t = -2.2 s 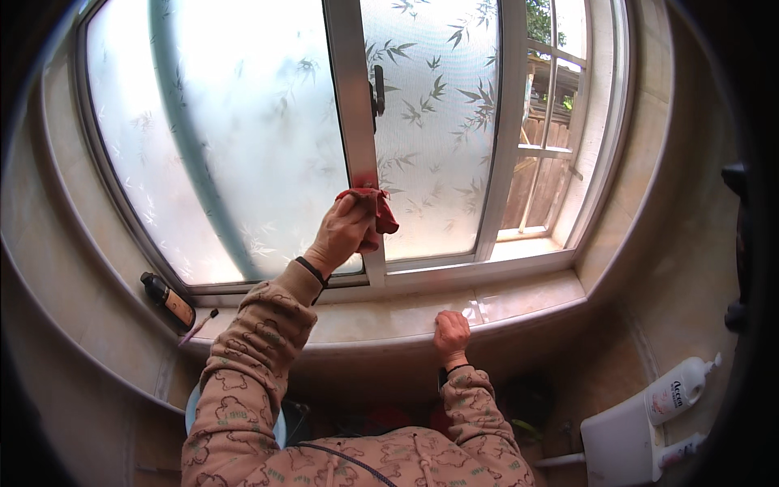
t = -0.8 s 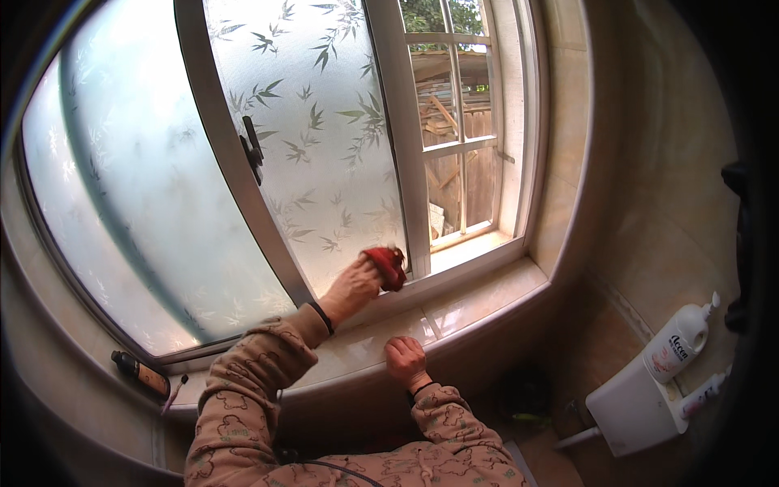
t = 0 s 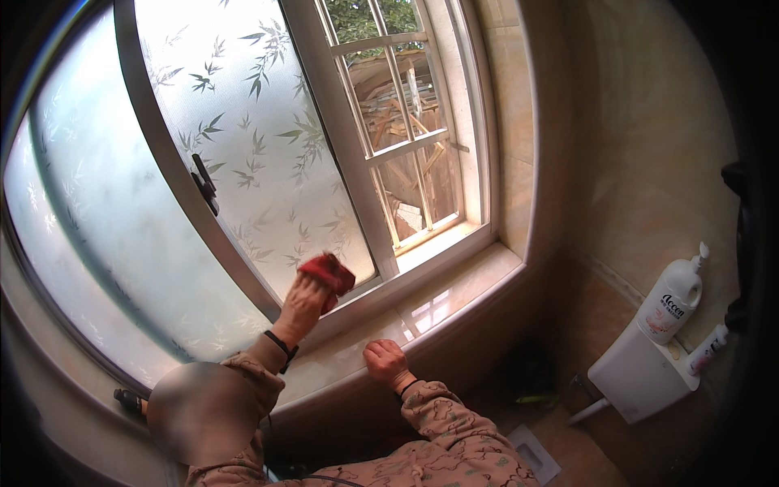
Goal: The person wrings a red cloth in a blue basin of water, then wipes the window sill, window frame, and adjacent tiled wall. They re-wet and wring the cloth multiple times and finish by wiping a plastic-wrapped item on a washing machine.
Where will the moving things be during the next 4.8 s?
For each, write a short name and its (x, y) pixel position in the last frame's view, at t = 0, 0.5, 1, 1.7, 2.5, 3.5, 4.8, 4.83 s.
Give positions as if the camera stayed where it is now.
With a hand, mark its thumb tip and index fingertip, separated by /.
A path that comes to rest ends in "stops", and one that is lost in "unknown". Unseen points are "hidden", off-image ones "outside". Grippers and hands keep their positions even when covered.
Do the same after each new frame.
red cloth: (329, 275) (397, 175) (428, 163) (449, 104) (494, 214) (407, 305) (270, 351) (262, 354)
left hand: (325, 289)/(332, 272) (387, 202)/(398, 182) (414, 171)/(428, 160) (443, 118)/(449, 108) (488, 234)/(490, 226) (401, 322)/(396, 324) (268, 363)/(269, 356) (262, 366)/(262, 361)
right hand: (369, 354)/(369, 354) (367, 359)/(366, 358) (364, 362)/(362, 358) (360, 366)/(361, 363) (362, 371)/(363, 366) (376, 358)/(378, 351) (393, 347)/(387, 347) (394, 347)/(387, 347)

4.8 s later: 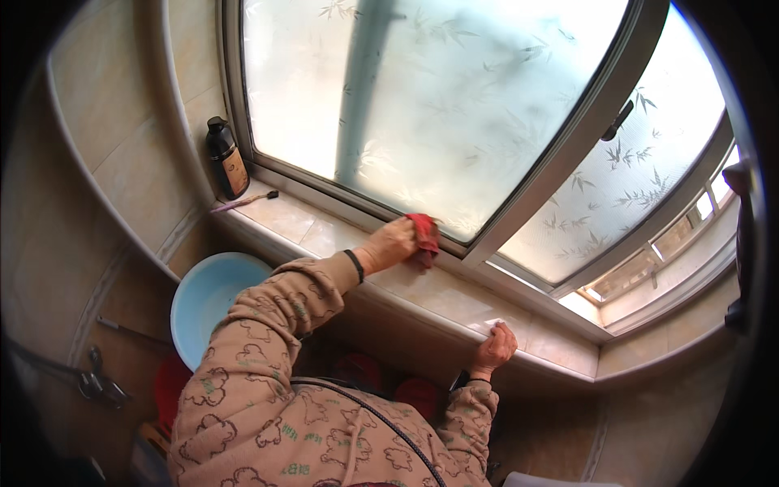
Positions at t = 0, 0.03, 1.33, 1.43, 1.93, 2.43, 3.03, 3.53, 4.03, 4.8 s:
red cloth: (424, 236) (414, 231) (320, 188) (358, 207) (481, 313) (609, 344) (572, 325) (482, 281) (641, 133) (449, 70)
left hand: (410, 243)/(416, 238) (402, 239)/(405, 235) (321, 177)/(326, 172) (360, 197)/(367, 189) (488, 313)/(491, 310) (475, 225)/(505, 211) (473, 229)/(505, 214) (481, 234)/(513, 220) (357, 262)/(368, 248) (332, 251)/(342, 243)
right hand: (497, 334)/(494, 329) (497, 334)/(494, 329) (495, 331)/(493, 329) (493, 330)/(491, 328) (471, 316)/(487, 301) (619, 341)/(618, 340) (558, 306)/(562, 303) (487, 270)/(487, 260) (657, 123)/(663, 104) (444, 74)/(445, 67)

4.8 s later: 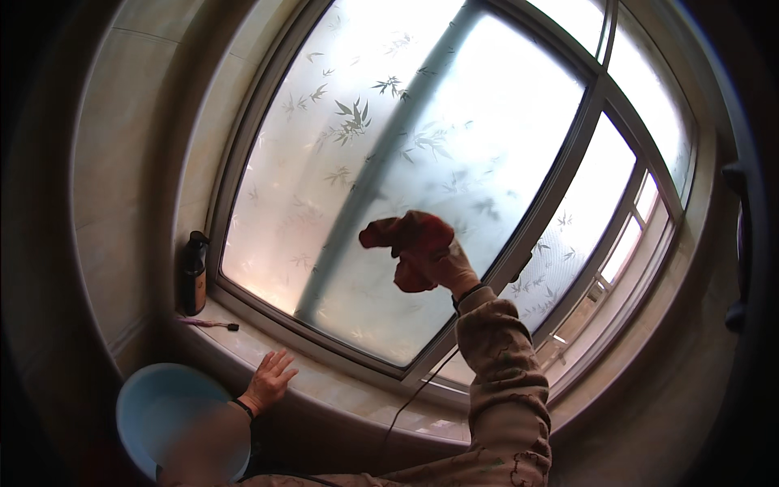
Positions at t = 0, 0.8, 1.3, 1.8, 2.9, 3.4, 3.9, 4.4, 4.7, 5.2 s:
red cloth: (411, 245) (397, 222) (537, 98) (362, 75) (371, 145) (288, 208) (305, 324) (375, 367) (337, 376) (173, 254)
left hand: (286, 377)/(295, 370) (294, 372)/(300, 366) (299, 374)/(301, 367) (299, 370)/(299, 364) (299, 368)/(298, 365) (299, 367)/(299, 364) (297, 369)/(297, 366) (292, 367)/(295, 361) (336, 399)/(333, 369) (162, 266)/(166, 250)
right hand: (408, 247)/(409, 242) (389, 232)/(396, 207) (522, 75)/(534, 63) (336, 81)/(348, 60) (354, 158)/(358, 130) (277, 223)/(275, 202) (306, 336)/(297, 327) (374, 376)/(370, 363) (345, 370)/(339, 360) (307, 391)/(305, 382)

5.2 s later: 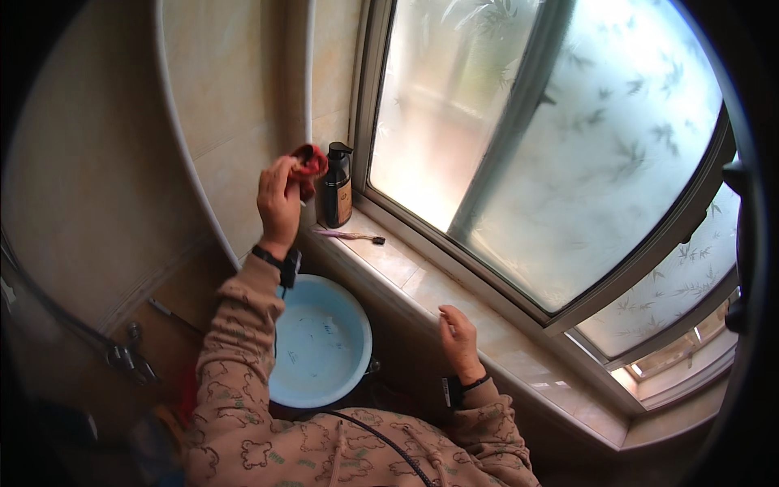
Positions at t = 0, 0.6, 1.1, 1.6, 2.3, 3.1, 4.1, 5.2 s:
red cloth: (307, 167) (302, 176) (289, 128) (294, 227) (252, 229) (259, 233) (231, 269) (105, 211)
left hand: (296, 180)/(298, 164) (306, 185)/(313, 179) (284, 134)/(290, 126) (291, 229)/(291, 224) (252, 235)/(253, 222) (260, 243)/(263, 234) (222, 276)/(222, 264) (106, 217)/(109, 207)
right hand: (443, 319)/(443, 308) (464, 325)/(462, 320) (461, 328)/(459, 322) (464, 326)/(460, 321) (462, 328)/(459, 322) (462, 330)/(460, 324) (463, 322)/(461, 322) (301, 297)/(297, 294)

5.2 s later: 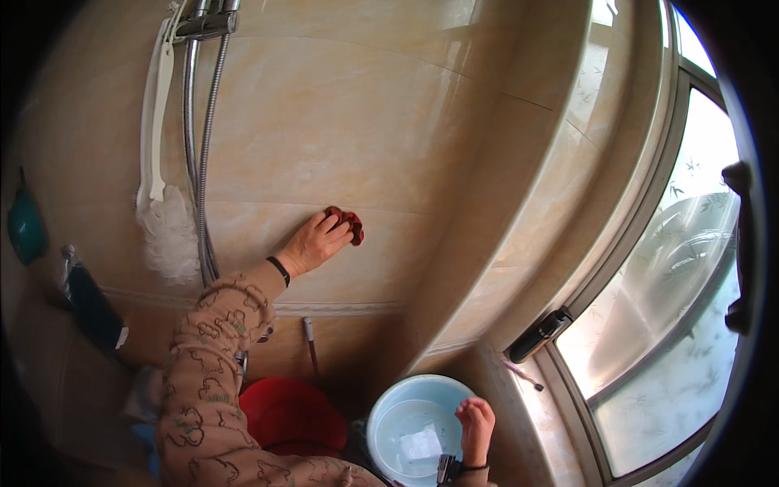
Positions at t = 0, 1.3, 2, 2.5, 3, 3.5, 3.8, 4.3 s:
red cloth: (346, 224) (402, 98) (414, 96) outside (357, 184) (256, 295) (288, 302) (409, 424)
left hand: (343, 230)/(354, 225) (395, 115)/(402, 108) (407, 115)/(414, 108) outside (333, 197)/(355, 190) (252, 291)/(245, 283) (291, 302)/(285, 293) (404, 417)/(422, 401)
right hand: (472, 406)/(470, 401) (427, 413)/(426, 410) (437, 435)/(434, 435) (443, 438)/(441, 436) (433, 446)/(433, 442) (439, 456)/(439, 453) (420, 444)/(419, 441) (438, 445)/(436, 441)

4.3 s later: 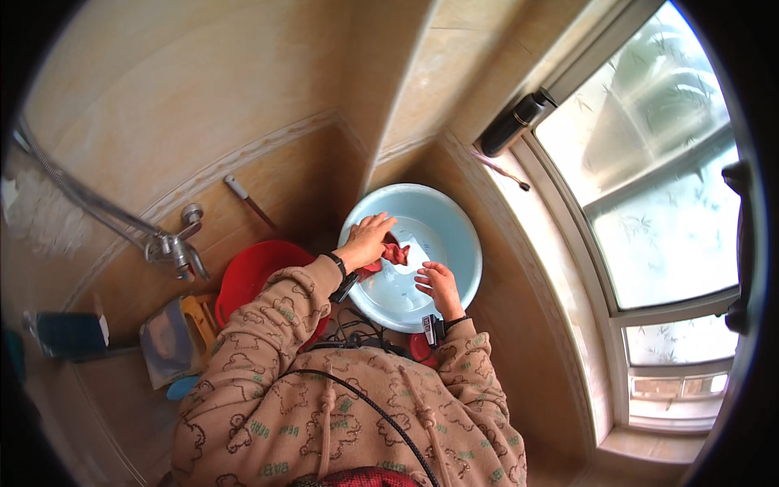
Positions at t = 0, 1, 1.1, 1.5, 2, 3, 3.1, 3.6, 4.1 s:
red cloth: (386, 252) (391, 267) (394, 267) (394, 266) (383, 262) (368, 266) (372, 266) (389, 259) (367, 257)
left hand: (378, 246)/(392, 221) (376, 255)/(375, 248) (377, 255)/(374, 248) (380, 253)/(372, 256) (374, 251)/(381, 254) (361, 247)/(374, 257) (369, 247)/(378, 257) (376, 240)/(379, 245) (371, 246)/(371, 255)
right hand: (426, 269)/(422, 264) (414, 261)/(412, 249) (418, 259)/(421, 248) (403, 257)/(422, 252) (393, 245)/(385, 245) (369, 246)/(370, 256) (373, 244)/(375, 258) (406, 246)/(416, 255) (378, 248)/(370, 252)

